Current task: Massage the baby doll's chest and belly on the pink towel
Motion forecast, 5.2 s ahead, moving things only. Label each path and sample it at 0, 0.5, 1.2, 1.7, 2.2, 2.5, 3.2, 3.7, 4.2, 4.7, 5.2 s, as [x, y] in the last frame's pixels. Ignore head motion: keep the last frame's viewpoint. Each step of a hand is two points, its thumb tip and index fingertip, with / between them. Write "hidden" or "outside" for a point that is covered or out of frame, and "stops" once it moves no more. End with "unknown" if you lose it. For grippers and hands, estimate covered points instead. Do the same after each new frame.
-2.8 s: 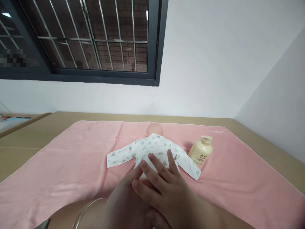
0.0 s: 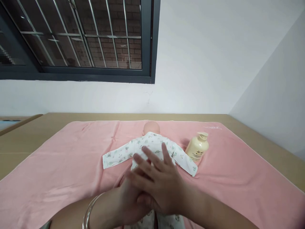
baby doll in white patterned pajamas: [152, 156] [153, 168] [152, 168] [151, 168] [152, 167] [151, 167] [155, 168] [155, 168] [155, 169] [153, 167] [153, 167]
right hand: [136, 196]/[125, 173] [149, 158]/[142, 147] [150, 153]/[148, 142] [148, 156]/[146, 144] [146, 154]/[141, 145] [147, 154]/[146, 142] [158, 140]/[159, 133] [158, 142]/[161, 135] [158, 143]/[155, 137] [157, 144]/[157, 136] [155, 143]/[156, 133]

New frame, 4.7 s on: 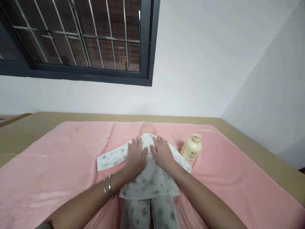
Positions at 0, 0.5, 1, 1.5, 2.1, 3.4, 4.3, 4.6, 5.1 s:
left hand: [146, 147]/[143, 137] [145, 147]/[144, 137] [151, 157]/[150, 144] [148, 155]/[149, 144] [151, 161]/[152, 146] [143, 144]/[143, 137] [148, 153]/[146, 142] [142, 146]/[142, 137] [142, 146]/[143, 138]
right hand: [153, 145]/[154, 137] [151, 145]/[152, 135] [152, 144]/[153, 136] [153, 143]/[150, 137] [152, 145]/[151, 137] [147, 157]/[148, 145] [151, 145]/[152, 137] [147, 151]/[146, 141] [147, 152]/[145, 142]

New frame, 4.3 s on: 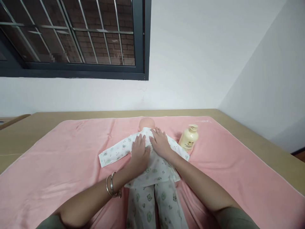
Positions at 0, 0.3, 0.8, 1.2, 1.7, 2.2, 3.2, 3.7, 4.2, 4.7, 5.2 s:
baby doll in white patterned pajamas: [152, 160] [149, 160] [148, 159] [148, 159] [147, 159] [147, 161] [147, 163] stops
left hand: [147, 145]/[145, 135] [141, 139]/[141, 131] [141, 139]/[142, 132] [140, 138]/[142, 131] [140, 137]/[142, 132] [130, 132]/[134, 134] [130, 133]/[134, 134] [130, 133]/[133, 133] [129, 132]/[133, 133] [130, 133]/[133, 133] [152, 129]/[157, 130]
right hand: [150, 138]/[151, 130] [147, 143]/[145, 134] [146, 144]/[145, 135] [144, 149]/[143, 138] [148, 140]/[148, 132] [146, 180]/[140, 168] [142, 185]/[140, 182] [141, 195]/[136, 198] [160, 184]/[155, 181] [153, 188]/[156, 192] [171, 190]/[169, 189]

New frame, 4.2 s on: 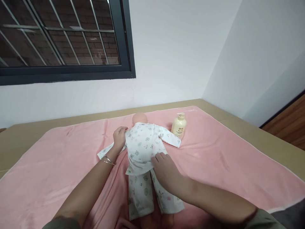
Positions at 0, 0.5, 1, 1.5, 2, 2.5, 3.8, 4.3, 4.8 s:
left hand: [124, 128]/[128, 129] [126, 128]/[129, 129] [145, 120]/[150, 121] [171, 117]/[176, 119] [150, 134]/[158, 136] [134, 124]/[145, 123] [140, 147]/[144, 130] [147, 136]/[154, 135] [139, 131]/[153, 126]
right hand: [159, 167]/[154, 165] [154, 171]/[156, 174] [168, 166]/[166, 166] [180, 121]/[178, 114] [176, 127]/[176, 126] [133, 151]/[126, 134] [134, 170]/[128, 141] [138, 155]/[135, 129] [130, 166]/[126, 137]

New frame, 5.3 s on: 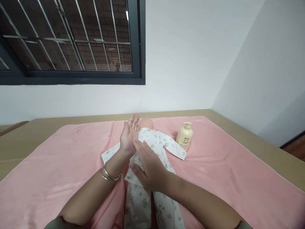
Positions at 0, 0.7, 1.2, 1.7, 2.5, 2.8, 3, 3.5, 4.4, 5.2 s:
left hand: [125, 120]/[136, 113] [140, 141]/[138, 133] [143, 142]/[140, 133] [142, 142]/[141, 133] [143, 143]/[148, 138] [139, 141]/[139, 132] [133, 133]/[137, 129] [143, 137]/[143, 131] [146, 141]/[144, 134] [139, 134]/[135, 128]
right hand: [131, 163]/[130, 141] [145, 151]/[142, 140] [146, 155]/[141, 144] [144, 160]/[138, 149] [151, 141]/[146, 137] [143, 157]/[137, 149] [155, 156]/[147, 153] [148, 133]/[149, 128] [148, 133]/[150, 128] [149, 145]/[148, 145]

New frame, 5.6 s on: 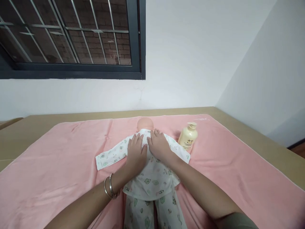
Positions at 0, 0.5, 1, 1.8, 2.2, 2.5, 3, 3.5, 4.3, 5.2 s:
baby doll in white patterned pajamas: [150, 168] [147, 162] [148, 161] [148, 162] [148, 162] [151, 161] [148, 162] [148, 161] [149, 158] [148, 161]
left hand: [145, 144]/[144, 135] [142, 136]/[141, 130] [143, 135]/[141, 130] [141, 132]/[139, 128] [140, 138]/[139, 131] [145, 151]/[143, 138] [145, 136]/[142, 128] [144, 141]/[141, 132] [143, 140]/[141, 131] [140, 137]/[138, 130]
right hand: [149, 137]/[151, 130] [147, 135]/[150, 128] [147, 134]/[148, 125] [146, 146]/[146, 136] [146, 145]/[145, 135] [149, 132]/[148, 126] [150, 143]/[149, 139] [149, 136]/[149, 129] [149, 133]/[149, 126] [145, 147]/[145, 136]

